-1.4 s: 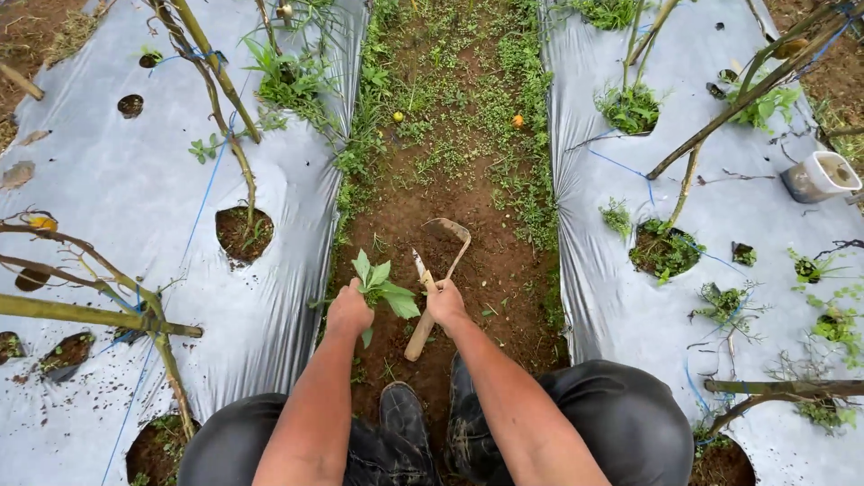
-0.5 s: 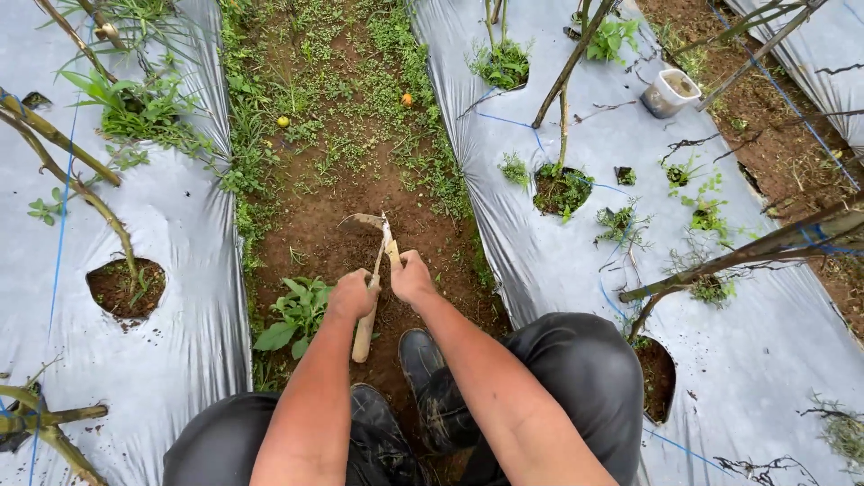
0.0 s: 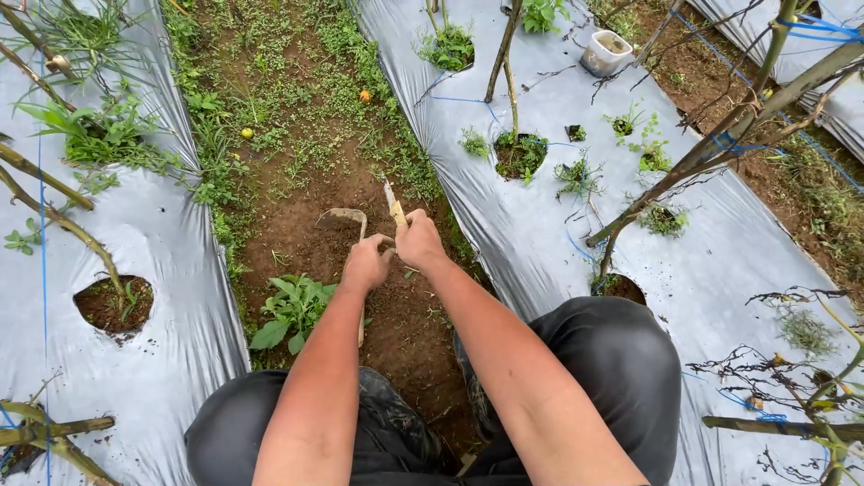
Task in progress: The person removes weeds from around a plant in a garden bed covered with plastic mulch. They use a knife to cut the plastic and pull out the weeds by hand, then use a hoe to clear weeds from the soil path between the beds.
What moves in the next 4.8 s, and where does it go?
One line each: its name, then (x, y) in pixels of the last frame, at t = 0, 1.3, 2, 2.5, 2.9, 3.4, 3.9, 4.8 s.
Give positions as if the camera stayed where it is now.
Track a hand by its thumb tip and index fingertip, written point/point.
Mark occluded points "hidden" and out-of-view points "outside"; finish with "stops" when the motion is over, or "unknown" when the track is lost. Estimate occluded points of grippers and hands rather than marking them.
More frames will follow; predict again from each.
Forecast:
small knife with wooden handle: (396, 209) (485, 153) (519, 167) (525, 169) (529, 164) (534, 164) (539, 167) (522, 148)
bunch of small dark green weeds: (576, 177) (576, 177) (576, 177) (569, 162) (571, 168) (580, 174) (579, 165) (539, 147)
left hand: (394, 254)/(395, 247) (490, 173)/(484, 185) (513, 184)/(506, 184) (517, 186)/(510, 184) (521, 180)/(515, 179) (528, 178)/(520, 178) (531, 181)/(527, 179) (522, 160)/(518, 157)
right hand: (399, 226)/(403, 225) (491, 167)/(482, 169) (557, 193)/(586, 188) (557, 172)/(579, 165) (568, 169)/(578, 170) (570, 173)/(586, 182) (586, 155)/(589, 174) (530, 150)/(534, 156)

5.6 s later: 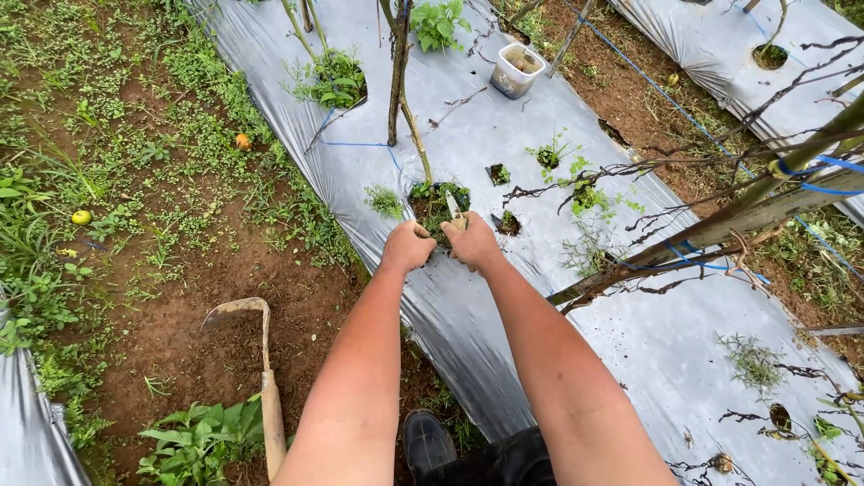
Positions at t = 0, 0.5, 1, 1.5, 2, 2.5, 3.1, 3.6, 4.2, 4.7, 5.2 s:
small knife with wooden handle: (458, 217) (475, 203) (481, 208) (461, 194) (451, 194) (463, 191) (457, 207) (456, 200) (446, 196) (444, 191) (456, 196)
bunch of small dark green weeds: (431, 229) (380, 232) (385, 227) (386, 225) (398, 224) (419, 222) (433, 217) (426, 221) (425, 220) (420, 217) (420, 214)
left hand: (433, 242)/(430, 236) (377, 232)/(373, 234) (387, 236)/(389, 230) (390, 229)/(395, 231) (404, 232)/(409, 232) (420, 224)/(423, 222) (437, 225)/(427, 204) (434, 225)/(422, 219) (435, 228)/(424, 219) (429, 222)/(420, 213) (428, 223)/(421, 212)
right hand: (444, 225)/(459, 220) (469, 213)/(475, 209) (473, 225)/(482, 218) (447, 218)/(467, 193) (453, 204)/(453, 197) (455, 204)/(467, 207) (441, 214)/(449, 219) (447, 205)/(445, 206) (453, 210)/(454, 194) (458, 198)/(460, 203) (461, 204)/(460, 205)

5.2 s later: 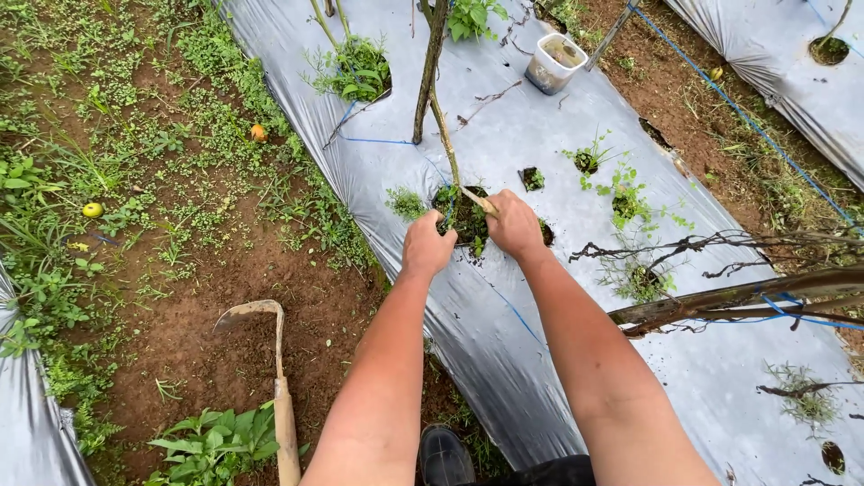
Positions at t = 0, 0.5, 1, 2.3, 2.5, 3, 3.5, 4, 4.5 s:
small knife with wooden handle: (483, 204) (467, 221) (466, 220) (471, 221) (481, 212) (477, 189) (487, 183) (489, 183) (449, 190)
bunch of small dark green weeds: (444, 223) (425, 228) (428, 226) (439, 223) (440, 223) (436, 218) (419, 222) (403, 229) (397, 226)
left hand: (453, 235)/(445, 222) (422, 245)/(417, 237) (436, 246)/(425, 237) (448, 244)/(430, 227) (447, 242)/(432, 222) (440, 232)/(426, 216) (428, 234)/(411, 221) (410, 245)/(394, 236) (404, 239)/(386, 225)
right hand: (488, 213)/(486, 213) (476, 234)/(484, 225) (479, 236)/(484, 234) (473, 241)/(480, 240) (472, 227)/(473, 228) (470, 198)/(466, 201) (475, 201)/(487, 187) (485, 194)/(488, 195) (453, 203)/(455, 192)

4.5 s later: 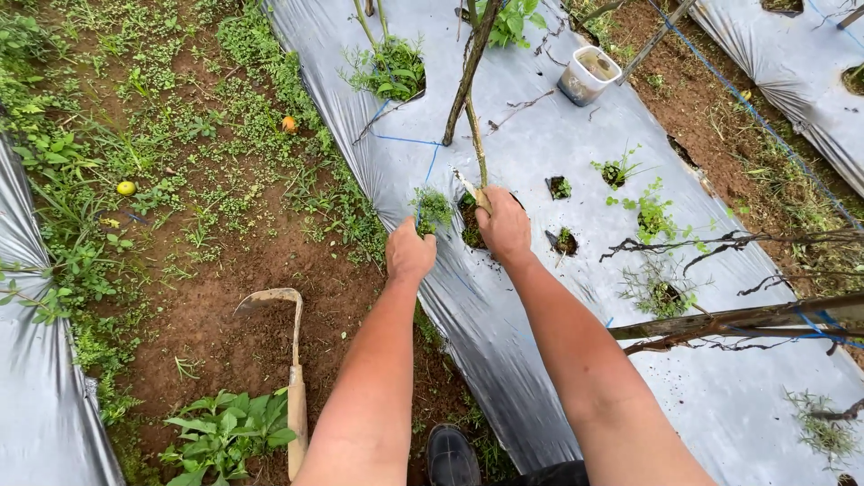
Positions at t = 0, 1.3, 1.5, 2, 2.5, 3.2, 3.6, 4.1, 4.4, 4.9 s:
small knife with wooden handle: (478, 194) (479, 191) (450, 204) (429, 204) (457, 195) (448, 175) (417, 201) (430, 193) (445, 189) (461, 185)
bunch of small dark green weeds: (425, 225) (420, 221) (412, 221) (404, 224) (401, 222) (400, 220) (403, 221) (399, 220) (401, 216) (407, 214)
feathery light green weed tuft: (432, 205) (432, 205) (432, 205) (427, 210) (430, 203) (428, 198) (427, 217) (430, 208) (436, 200) (455, 194)
left hand: (431, 239)/(414, 224) (421, 236)/(411, 222) (412, 236)/(402, 223) (409, 238)/(397, 227) (405, 237)/(395, 226) (403, 234)/(390, 222) (405, 237)/(394, 226) (403, 235)/(393, 223) (404, 233)/(393, 221) (408, 225)/(396, 212)
right hand: (481, 207)/(484, 196) (475, 197)/(480, 194) (451, 217)/(450, 205) (442, 217)/(439, 214) (437, 204)/(445, 215) (439, 179)/(444, 181) (424, 222)/(427, 202) (433, 210)/(439, 211) (431, 199)/(448, 205) (444, 193)/(467, 190)

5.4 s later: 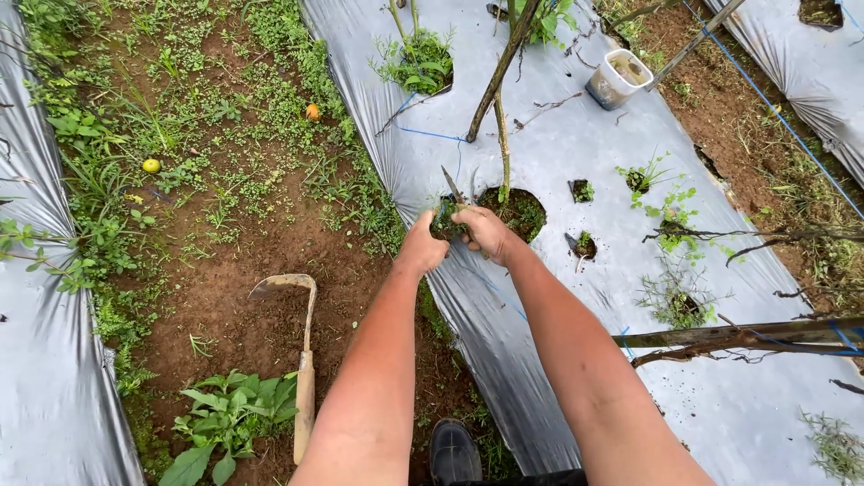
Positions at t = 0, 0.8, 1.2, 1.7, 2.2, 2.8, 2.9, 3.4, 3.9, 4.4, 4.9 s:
small knife with wooden handle: (458, 200) (515, 196) (495, 195) (502, 192) (548, 194) (526, 206) (523, 207) (514, 210) (496, 207) (438, 253) (431, 276)
bunch of small dark green weeds: (444, 223) (446, 246) hidden hidden hidden hidden hidden hidden hidden hidden hidden
feathery light green weed tuft: (448, 216) (446, 247) hidden hidden hidden hidden hidden hidden hidden hidden hidden
left hand: (446, 243)/(430, 212) (459, 255)/(430, 242) (473, 238)/(465, 224) (492, 237)/(487, 232) (485, 231)/(487, 237) (508, 238)/(502, 229) (501, 236)/(497, 234) (480, 226)/(483, 236) (461, 225)/(455, 225) (399, 272)/(396, 275) (410, 290)/(411, 302)
right hand: (457, 218)/(452, 221) (513, 201)/(510, 204) (506, 206)/(502, 187) (512, 200)/(511, 206) (544, 203)/(537, 200) (531, 222)/(531, 209) (537, 220)/(535, 217) (523, 222)/(522, 220) (486, 216)/(486, 213) (431, 263)/(431, 262) (431, 282)/(435, 286)

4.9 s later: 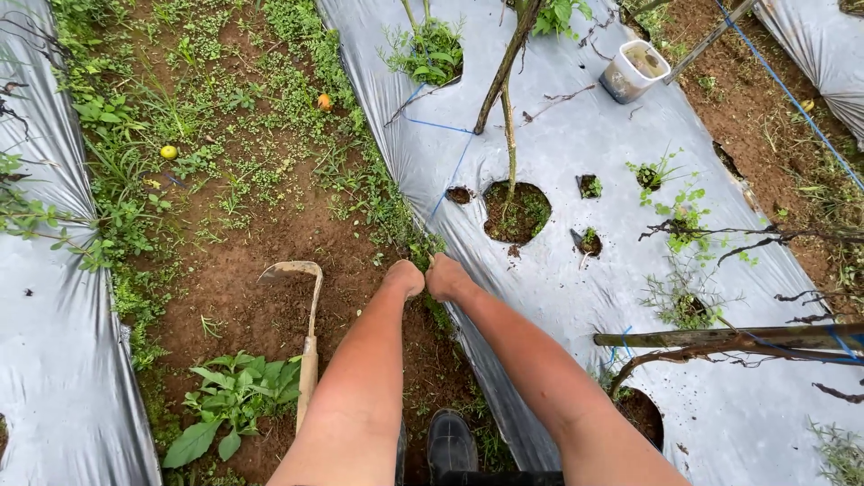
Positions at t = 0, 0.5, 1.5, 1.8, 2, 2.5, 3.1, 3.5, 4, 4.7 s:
small knife with wooden handle: (432, 262) (424, 260) (440, 238) (442, 222) (451, 230) (465, 198) (406, 215) (300, 261) (231, 314) (219, 315)
left hand: (412, 275)/(413, 287) (396, 267)/(392, 273) (403, 257)/(399, 241) (429, 247)/(421, 235) (413, 248)/(405, 251) (351, 274)/(351, 280) (342, 297)/(328, 287) (316, 330)/(306, 315) (235, 369)/(235, 376) (225, 353)/(208, 358)
right hand: (432, 268)/(436, 272) (417, 269)/(414, 279) (428, 243)/(429, 248) (436, 234)/(439, 239) (452, 219)/(456, 226) (455, 209)/(461, 219) (406, 222)/(420, 220) (287, 292)/(307, 295) (209, 344)/(238, 343) (281, 349)/(310, 340)

